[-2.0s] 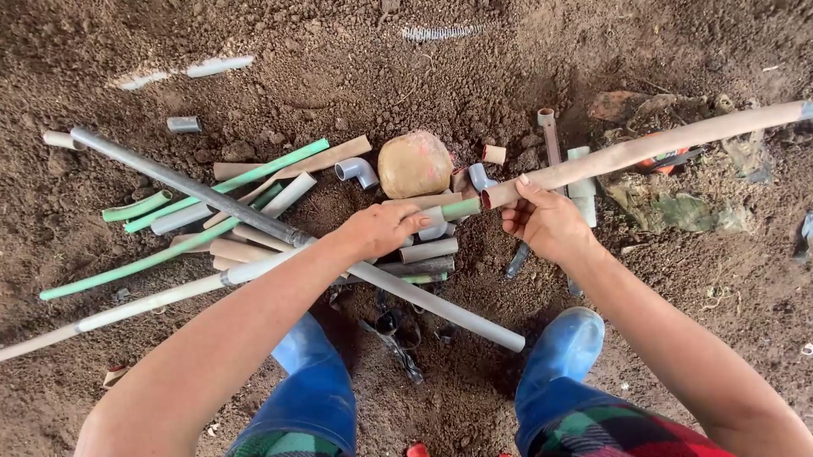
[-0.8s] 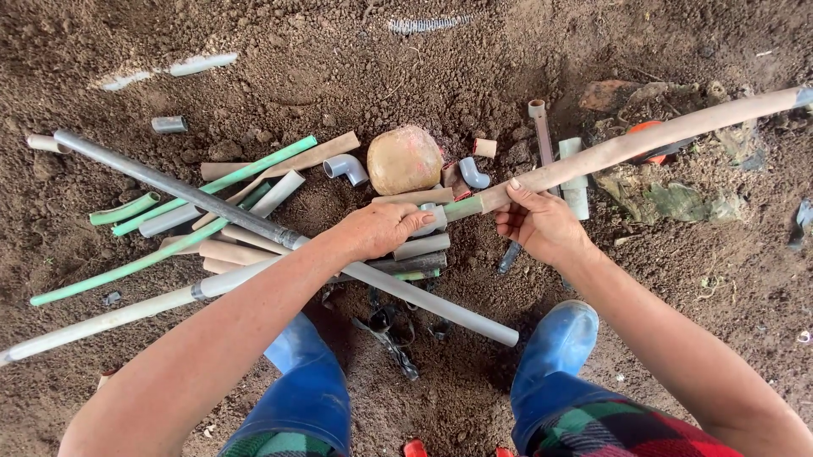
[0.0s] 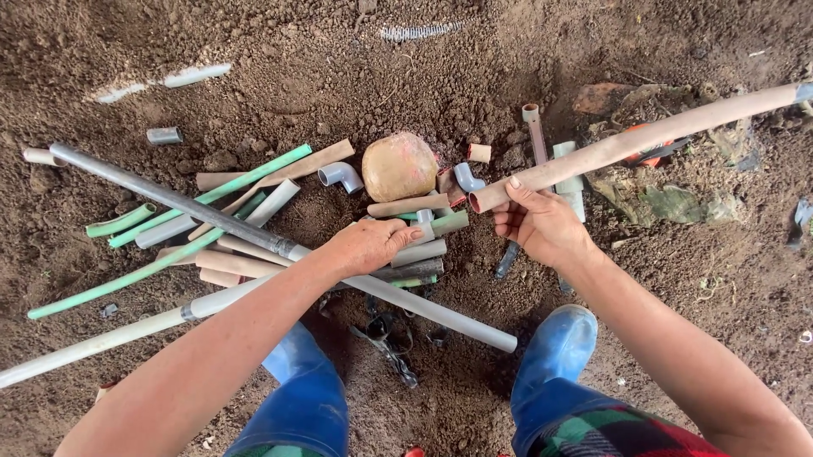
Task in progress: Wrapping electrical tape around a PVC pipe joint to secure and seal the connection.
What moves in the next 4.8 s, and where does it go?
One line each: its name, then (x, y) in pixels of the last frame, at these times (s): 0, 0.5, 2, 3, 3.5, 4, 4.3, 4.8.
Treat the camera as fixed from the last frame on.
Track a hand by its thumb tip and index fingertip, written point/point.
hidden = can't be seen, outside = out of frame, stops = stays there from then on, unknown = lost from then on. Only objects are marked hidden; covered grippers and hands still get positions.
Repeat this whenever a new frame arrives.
long white jointed PVC pipe: (194, 308) (193, 306) (178, 313) (201, 296) (249, 246) (203, 275) (209, 268) (218, 240)
long curved tan pipe: (642, 137) (640, 138) (643, 139) (639, 140) (633, 104) (632, 98) (635, 94) (660, 80)
long straight gray pipe: (285, 249) (285, 249) (285, 249) (285, 249) (285, 249) (232, 236) (226, 239) (309, 290)
left hand: (418, 224)/(401, 248) (425, 216)/(411, 227) (440, 220)/(410, 232) (455, 206)/(426, 218) (380, 211)/(391, 177) (308, 243)/(308, 198) (300, 239)/(307, 205) (304, 217)/(312, 181)
right hand: (510, 179)/(506, 190) (505, 185)/(504, 193) (497, 187)/(501, 192) (510, 167)/(498, 178) (521, 166)/(513, 168) (426, 331)/(425, 289) (449, 316)/(443, 291) (498, 302)/(489, 286)

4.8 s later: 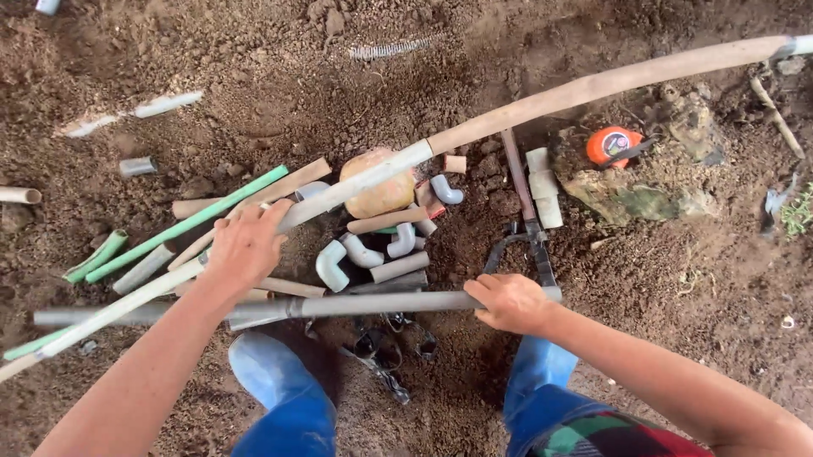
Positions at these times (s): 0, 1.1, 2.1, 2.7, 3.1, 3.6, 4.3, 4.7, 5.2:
long white jointed PVC pipe: (197, 267) (204, 278) (203, 274) (212, 276) (201, 277) (179, 273) (170, 290) (170, 291) (204, 269)
long curved tan pipe: (600, 84) (586, 98) (591, 101) (599, 110) (577, 118) (569, 128) (568, 137) (564, 140) (558, 134)
long straight gray pipe: (292, 307) (251, 383) (251, 383) (251, 383) (251, 383) (251, 383) (251, 383) (251, 383) (259, 381)
hacksaw blade with taped handle: (528, 213) (524, 199) (507, 267) stops
pale green stepped pipe coupling: (544, 188) (544, 188) (546, 177) (557, 232) (538, 237) stops
left hand: (283, 236)/(288, 202) (276, 250)/(283, 219) (277, 258)/(275, 223) (280, 250)/(282, 231) (278, 237)/(280, 233) (258, 247)/(267, 226) (230, 264)/(247, 255) (231, 262)/(247, 252) (331, 279)/(333, 265)
right hand: (479, 303)/(469, 288) (528, 237)/(525, 206) (533, 216)/(559, 185) (555, 214)/(555, 200) (511, 169)/(493, 125) (508, 162)/(507, 141) (471, 184)/(462, 160) (467, 186)/(460, 157) (455, 313)/(448, 298)

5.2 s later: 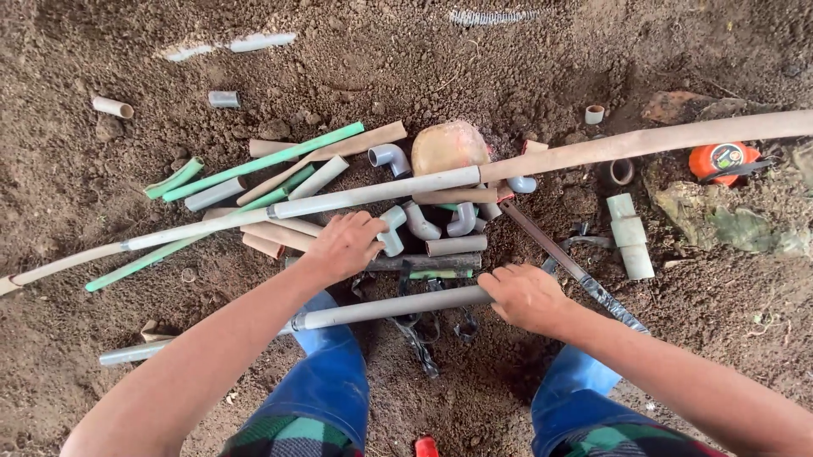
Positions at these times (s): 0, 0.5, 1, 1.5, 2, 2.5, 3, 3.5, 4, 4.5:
long straight gray pipe: (299, 322) (286, 309) (296, 275) (301, 264) stops
black electrical tape roll: (619, 170) (619, 170) (619, 170) (613, 157) (604, 166) (467, 236) (467, 237) (458, 237) (471, 241) (455, 281)
left hand: (379, 242)/(383, 229) (353, 217)/(354, 206) (350, 228)/(350, 215) (343, 225)/(345, 214) (371, 226)/(371, 216) (473, 239)/(478, 217) (452, 211)/(457, 211) (453, 206)/(450, 214) (470, 250)/(469, 245) (474, 235)/(471, 236)
right hand: (495, 301)/(491, 285) (492, 288)/(490, 271) (486, 282)/(491, 261) (584, 187)/(592, 169) (576, 183)/(576, 178) (477, 273)/(466, 273) (476, 271)/(467, 273) (482, 265)/(467, 262) (482, 231)/(477, 228) (527, 180)/(525, 166)

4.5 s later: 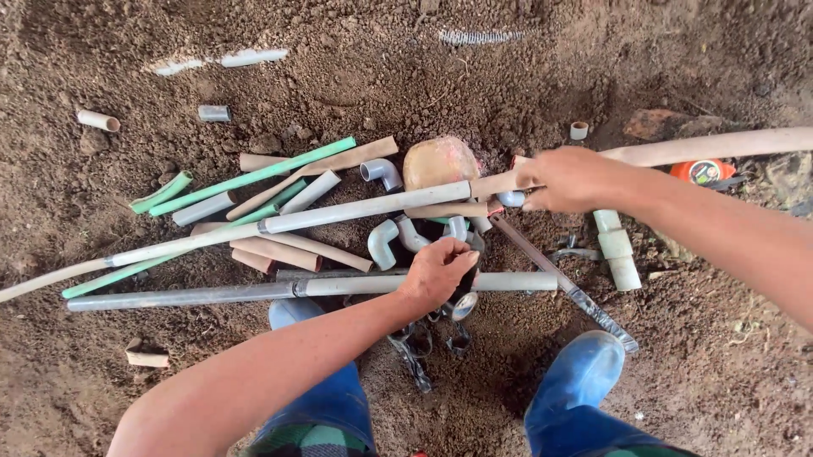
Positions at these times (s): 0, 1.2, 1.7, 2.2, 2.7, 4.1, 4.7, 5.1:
long white jointed PVC pipe: (264, 226) (182, 258) (191, 248) (213, 247) (213, 269) (206, 279) (213, 254) (210, 232)
long curved tan pipe: (661, 152) (644, 180) (636, 157) (632, 159) (632, 194) (645, 224) (640, 213) (633, 168)
black electrical tape roll: (464, 305) (452, 241) (440, 245) (429, 217) (429, 155) (449, 195) (434, 196) (435, 257)
left hand: (477, 255)/(474, 256) (440, 208)/(437, 207) (461, 226)/(451, 213) (447, 230)/(444, 230) (441, 162)/(442, 142) (383, 276)/(375, 257) (386, 247)/(378, 236) (451, 259)/(436, 242)
right hand: (529, 201)/(526, 186) (451, 223)/(432, 176) (450, 199)/(421, 175) (450, 193)/(428, 176) (453, 227)/(450, 224) (455, 254)/(434, 231) (447, 237)/(438, 213) (445, 195)/(434, 175)

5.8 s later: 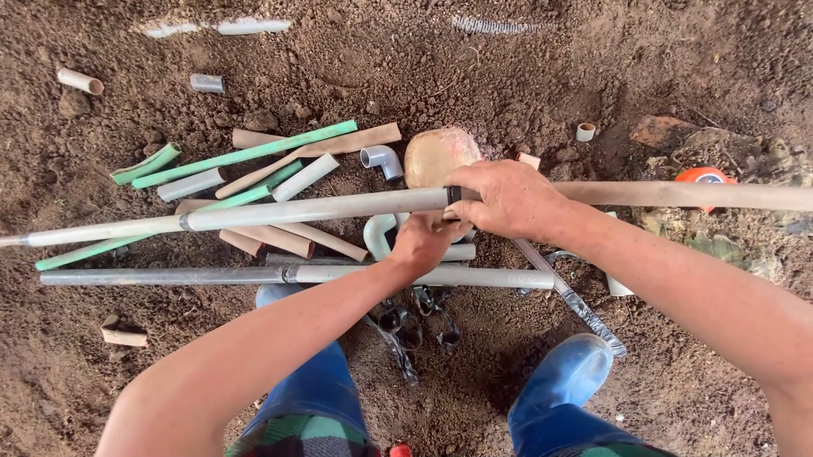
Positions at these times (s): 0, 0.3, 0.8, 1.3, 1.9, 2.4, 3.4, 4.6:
long white jointed PVC pipe: (187, 222) (201, 220) (200, 236) (207, 224) (204, 225) (208, 223) (208, 243) (214, 236)
long curved tan pipe: (661, 193) (658, 185) (659, 192) (670, 189) (663, 186) (665, 181) (651, 179) (652, 185)
black electrical tape roll: (442, 228) (440, 249) (439, 218) (444, 158) (447, 145) (427, 231) (454, 237) (447, 251)
left hand: (460, 225)/(457, 236) (459, 254)/(443, 266) (456, 219)/(450, 242) (450, 142)/(443, 162) (461, 128)/(448, 151) (439, 236)/(430, 242) (472, 245)/(460, 261) (458, 231)/(446, 232)
right hand: (459, 202)/(442, 184) (460, 200)/(440, 185) (457, 206)/(440, 199) (485, 210)/(464, 196) (470, 207)/(462, 176) (467, 204)/(450, 178) (456, 208)/(436, 185) (458, 214)/(452, 191)

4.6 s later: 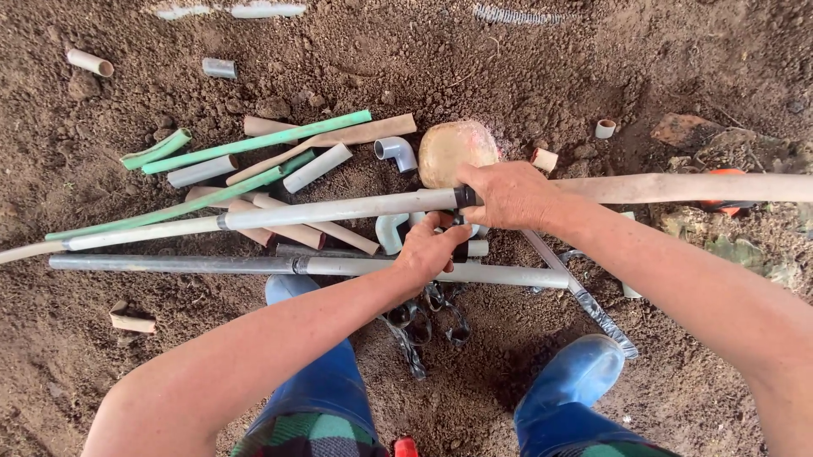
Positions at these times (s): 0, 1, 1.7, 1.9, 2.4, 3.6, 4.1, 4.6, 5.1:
long white jointed PVC pipe: (225, 221) (234, 229) (244, 211) (252, 203) (239, 194) hidden (586, 176) stops
long curved tan pipe: (673, 188) (704, 200) (697, 174) (695, 169) (704, 167) hidden outside stops
black electrical tape roll: (457, 246) (452, 268) (413, 231) (408, 226) (411, 215) (410, 235) (438, 228) (472, 260) (582, 235)
left hand: (470, 226)/(457, 226) (475, 250)/(473, 254) (419, 201)/(413, 199) (422, 201)/(417, 203) (404, 179)/(403, 182) (426, 212)/(421, 213) (441, 218)/(439, 218) (471, 241)/(470, 244) (404, 217)/(401, 197)
right hand: (471, 209)/(465, 185) (450, 215)/(468, 201) (487, 182)/(470, 153) (478, 196)/(464, 165) (490, 209)/(479, 191) unknown

